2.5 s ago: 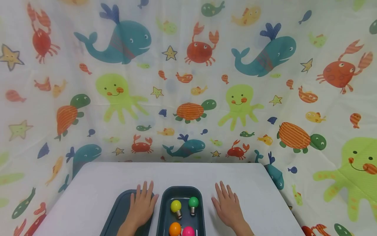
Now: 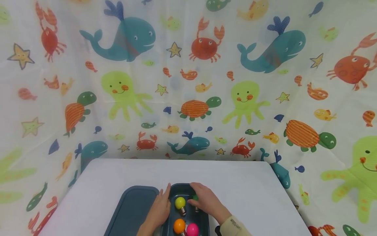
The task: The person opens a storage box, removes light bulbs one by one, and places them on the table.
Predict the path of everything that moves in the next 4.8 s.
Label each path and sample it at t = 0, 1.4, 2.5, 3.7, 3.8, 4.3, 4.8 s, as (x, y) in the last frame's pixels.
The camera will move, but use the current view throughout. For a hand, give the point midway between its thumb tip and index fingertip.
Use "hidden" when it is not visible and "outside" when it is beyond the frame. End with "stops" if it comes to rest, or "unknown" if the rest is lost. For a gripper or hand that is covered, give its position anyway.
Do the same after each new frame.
yellow light bulb: (180, 205) (180, 205) (194, 182) (217, 200) stops
right hand: (184, 195) (175, 205) (190, 183) (214, 202) (215, 201) (215, 195) (206, 189)

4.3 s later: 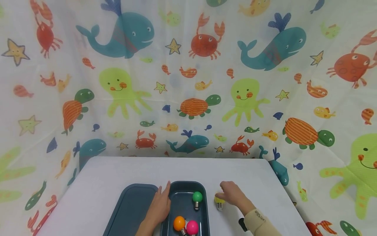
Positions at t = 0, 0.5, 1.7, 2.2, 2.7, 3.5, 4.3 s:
orange light bulb: (180, 225) (180, 225) (180, 225) (180, 225) (178, 226) (176, 225) (220, 177)
right hand: (215, 194) (207, 188) (180, 212) (177, 220) (175, 224) (172, 228) (216, 178)

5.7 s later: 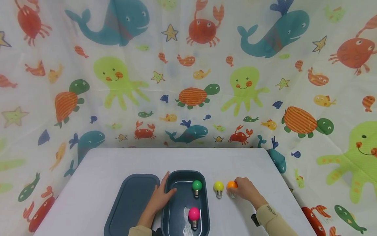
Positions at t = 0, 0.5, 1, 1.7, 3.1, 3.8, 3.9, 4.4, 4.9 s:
pink light bulb: (194, 216) (194, 216) (194, 216) (194, 216) (188, 212) (187, 202) (189, 199) (208, 181) (238, 175)
right hand: (229, 190) (229, 184) (213, 177) (191, 197) (184, 214) (185, 205) (186, 201) (204, 184) (235, 178)

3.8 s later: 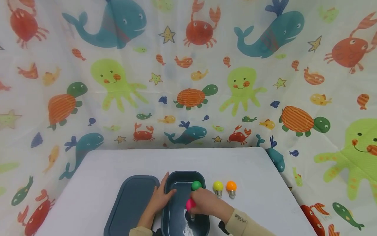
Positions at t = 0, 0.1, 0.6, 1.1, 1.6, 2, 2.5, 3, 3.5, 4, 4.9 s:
pink light bulb: (190, 206) (192, 203) (210, 184) (239, 176) (244, 187) stops
right hand: (188, 209) (189, 206) (207, 187) (237, 180) (242, 189) (240, 191) (240, 189) (234, 178) (211, 170) (196, 182) (193, 194)

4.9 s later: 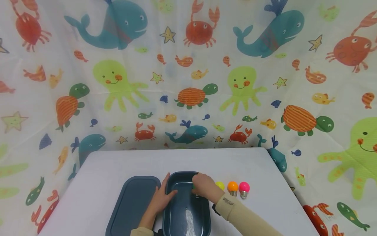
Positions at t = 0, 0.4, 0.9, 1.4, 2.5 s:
green light bulb: hidden hidden hidden (190, 190) (239, 165)
right hand: (191, 191) (190, 191) (188, 193) (185, 186) (235, 165)

